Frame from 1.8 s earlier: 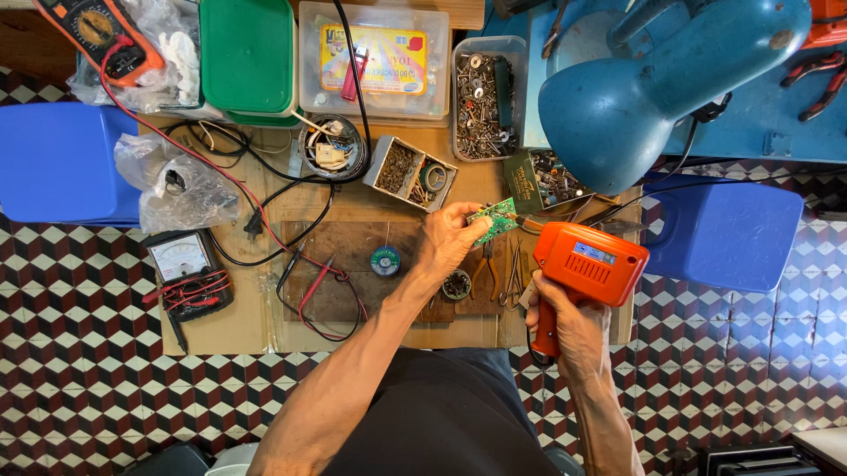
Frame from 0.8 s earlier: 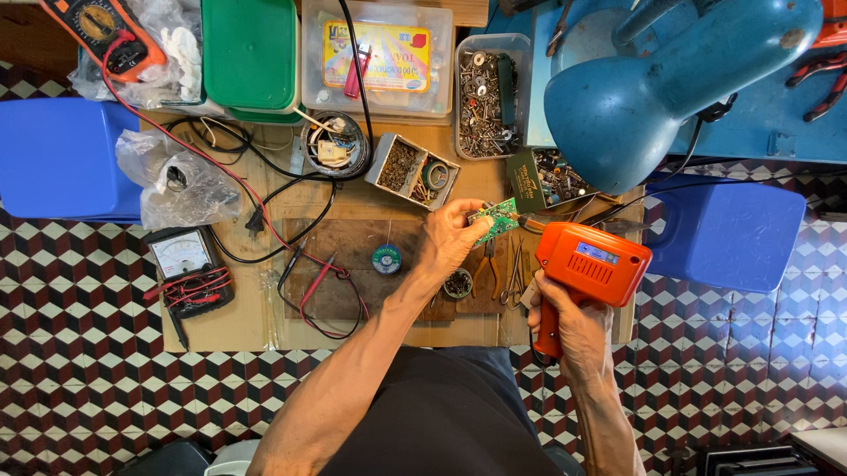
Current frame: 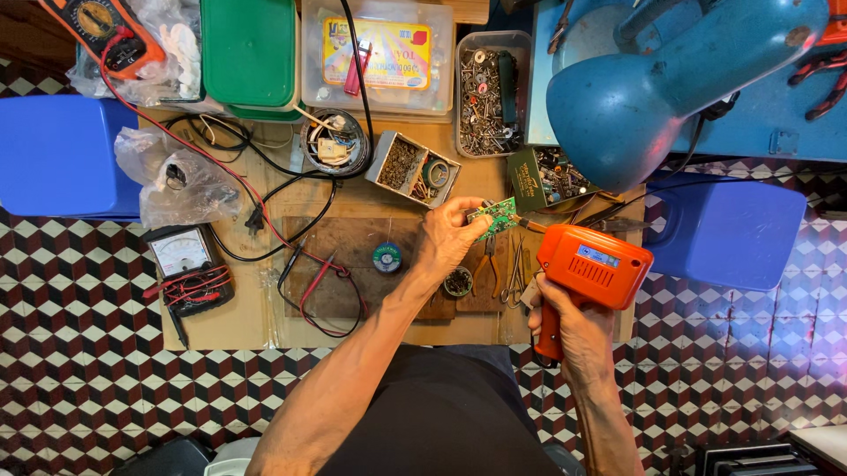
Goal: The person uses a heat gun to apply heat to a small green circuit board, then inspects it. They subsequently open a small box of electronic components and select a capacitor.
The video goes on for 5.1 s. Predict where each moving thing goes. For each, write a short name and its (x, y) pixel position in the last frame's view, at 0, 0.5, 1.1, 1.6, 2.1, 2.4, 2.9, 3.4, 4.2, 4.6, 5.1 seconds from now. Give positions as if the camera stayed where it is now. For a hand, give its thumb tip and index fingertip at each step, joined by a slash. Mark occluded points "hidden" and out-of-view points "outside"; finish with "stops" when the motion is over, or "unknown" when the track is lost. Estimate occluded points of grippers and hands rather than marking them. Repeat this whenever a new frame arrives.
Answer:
small green circuit board: (494, 217) (492, 217) (493, 217) (494, 218) (494, 218) (493, 218) (495, 219) (494, 218) (490, 221) (413, 234) (378, 253)
orange-red soldering gun: (593, 266) (590, 265) (591, 264) (591, 265) (591, 265) (593, 266) (592, 263) (593, 264) (603, 271) (544, 295) (517, 267)
left hand: (486, 221)/(483, 206) (485, 220)/(482, 208) (486, 221)/(480, 207) (486, 220)/(482, 208) (485, 222)/(479, 208) (485, 222)/(481, 208) (488, 221)/(484, 207) (486, 221)/(486, 206) (483, 221)/(481, 210) (405, 235)/(404, 225) (369, 256)/(371, 247)
right hand: (545, 284)/(545, 279) (542, 284)/(542, 282) (543, 283)/(544, 280) (542, 284)/(542, 281) (541, 283)/(543, 281) (543, 286)/(545, 281) (542, 281)/(543, 278) (542, 284)/(545, 283) (553, 287)/(552, 279) (516, 320)/(522, 318) (484, 288)/(482, 285)

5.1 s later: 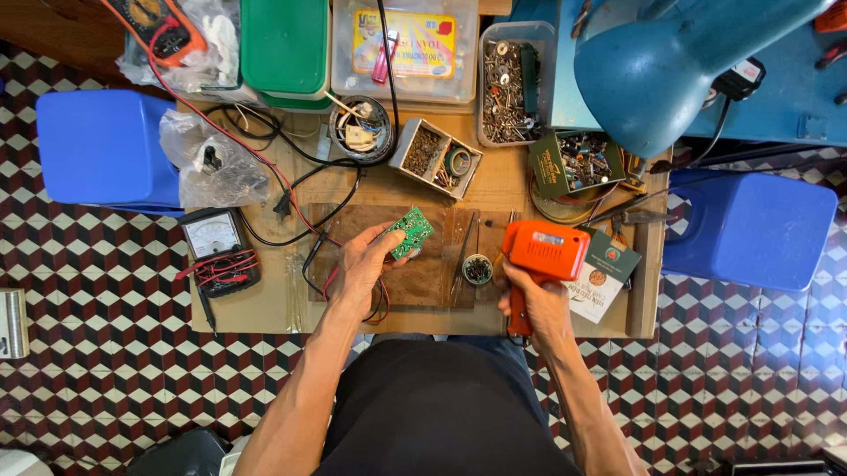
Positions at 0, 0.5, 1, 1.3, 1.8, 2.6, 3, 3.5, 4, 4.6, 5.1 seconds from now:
small green circuit board: (408, 233) (391, 243) (384, 244) (392, 233) (385, 194) (368, 200) (371, 202) (377, 207) (434, 180) (541, 169) (551, 188)
orange-red soldering gun: (544, 251) (468, 164) (468, 159) (492, 173) (535, 208) (496, 176) (495, 184) (501, 191) (581, 233) (648, 278) (672, 280)
left hand: (399, 234)/(400, 228) (379, 246)/(384, 238) (375, 246)/(377, 238) (382, 238)/(382, 228) (385, 207)/(373, 192) (370, 211)/(357, 196) (374, 213)/(360, 198) (380, 216)/(366, 201) (442, 194)/(430, 164) (529, 183)/(537, 149) (540, 186)/(537, 176)
right hand: (511, 270)/(508, 269) (440, 185)/(442, 201) (437, 180)/(440, 189) (458, 189)/(456, 197) (488, 222)/(487, 223) (460, 199)/(463, 201) (460, 206)/(464, 204) (466, 211)/(472, 208) (538, 252)/(533, 247) (600, 282)/(583, 283) (609, 286)/(602, 277)

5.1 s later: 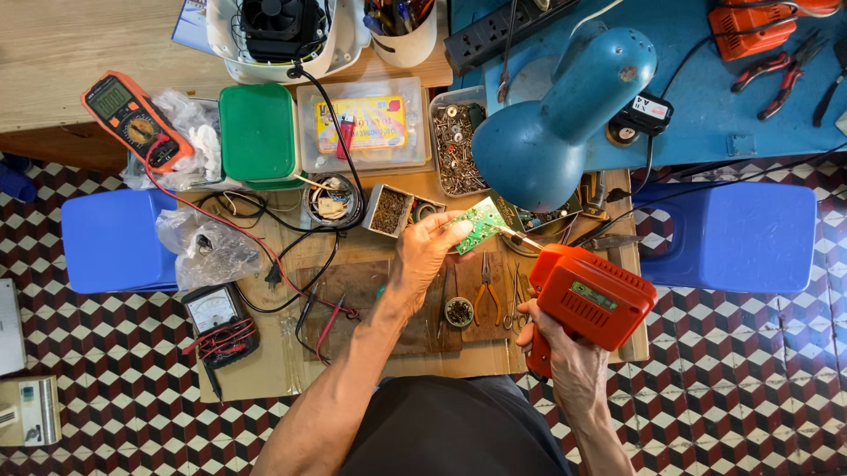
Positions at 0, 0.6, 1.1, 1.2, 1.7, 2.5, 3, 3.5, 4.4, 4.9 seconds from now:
orange-red soldering gun: (592, 296) (585, 290) (582, 287) (581, 287) (576, 285) (571, 282) (571, 280) (581, 286) (580, 285) (574, 286)

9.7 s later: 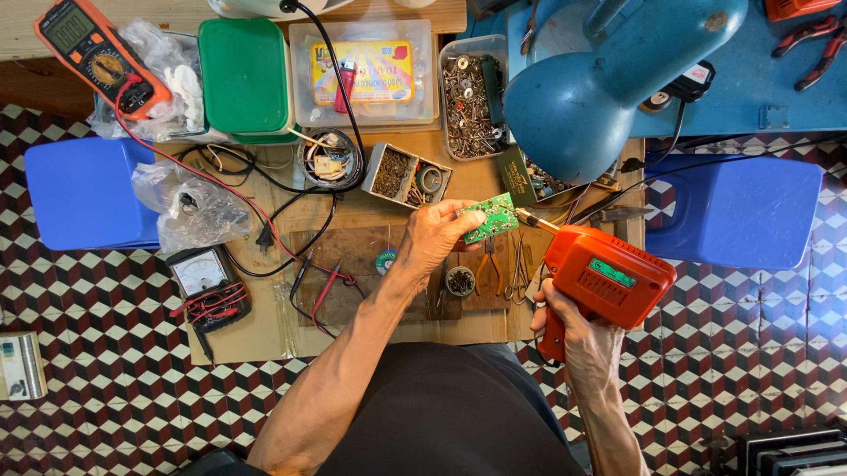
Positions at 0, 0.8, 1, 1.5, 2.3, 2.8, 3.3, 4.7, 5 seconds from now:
small green circuit board: (487, 218) (490, 219) (489, 215) (484, 210) (440, 227) (445, 258) (460, 275) (528, 244) (541, 241)
orange-red soldering gun: (609, 276) (627, 287) (633, 289) (636, 288) (607, 311) (593, 293) (581, 281) (787, 61) (795, 53)
left hand: (479, 216)/(481, 210) (480, 221)/(481, 205) (482, 222)/(482, 203) (480, 222)/(482, 203) (434, 235)/(430, 218) (441, 266)/(436, 247) (453, 284)/(450, 262) (525, 253)/(517, 226) (538, 251)/(527, 223)
right hand: (551, 292)/(553, 283) (568, 296)/(573, 285) (572, 297)/(575, 285) (575, 294)/(580, 282) (613, 341)/(640, 322) (592, 318)/(620, 300) (572, 303)/(615, 284) (745, 114)/(829, 85) (728, 145)/(822, 121)

